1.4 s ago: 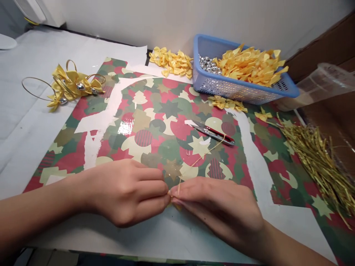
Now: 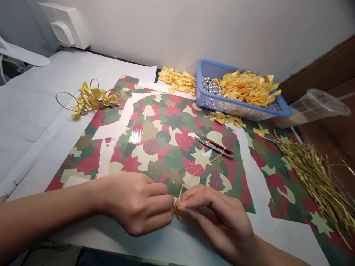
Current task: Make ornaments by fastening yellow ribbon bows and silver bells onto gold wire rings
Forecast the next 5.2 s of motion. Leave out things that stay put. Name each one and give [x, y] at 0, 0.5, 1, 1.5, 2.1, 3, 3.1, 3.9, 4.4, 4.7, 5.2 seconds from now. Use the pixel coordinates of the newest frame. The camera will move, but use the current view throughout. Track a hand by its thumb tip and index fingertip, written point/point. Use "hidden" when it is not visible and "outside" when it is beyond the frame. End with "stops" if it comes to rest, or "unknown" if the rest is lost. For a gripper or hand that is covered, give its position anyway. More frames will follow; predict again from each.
yellow ribbon bow: [177, 211] [182, 207] [187, 194] [184, 191] [178, 190] [149, 121] [149, 121] [148, 122] [148, 123] [142, 125] [136, 128]
thin gold cord: [199, 171] [200, 169] [209, 162] [205, 165] [217, 157] [180, 179] [180, 182] [160, 192] [157, 199] stops
left hand: [165, 208]/[157, 211] [170, 197]/[168, 208] [179, 192]/[176, 193] [177, 190]/[173, 191] [172, 192]/[170, 195] [144, 122]/[138, 130] [145, 122]/[139, 130] [144, 121]/[137, 130] [140, 121]/[135, 127] [128, 118]/[131, 113] [137, 130]/[143, 133]
right hand: [187, 206]/[185, 214] [184, 194]/[187, 200] [186, 183]/[180, 183] [184, 190]/[177, 190] [190, 203]/[180, 207] unknown

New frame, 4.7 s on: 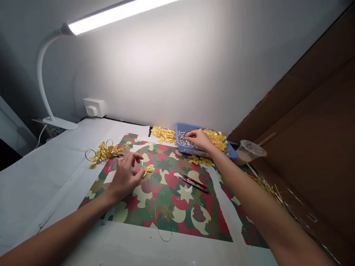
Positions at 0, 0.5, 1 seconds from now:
thin gold cord: [158, 229] [158, 229] [156, 195]
small silver bell: hidden [182, 142] [179, 190]
left hand: [139, 167]/[141, 163] [146, 175]/[149, 177] [171, 233]/[169, 231]
right hand: [183, 135]/[183, 134] [178, 135]/[179, 134] [178, 191]/[179, 189]

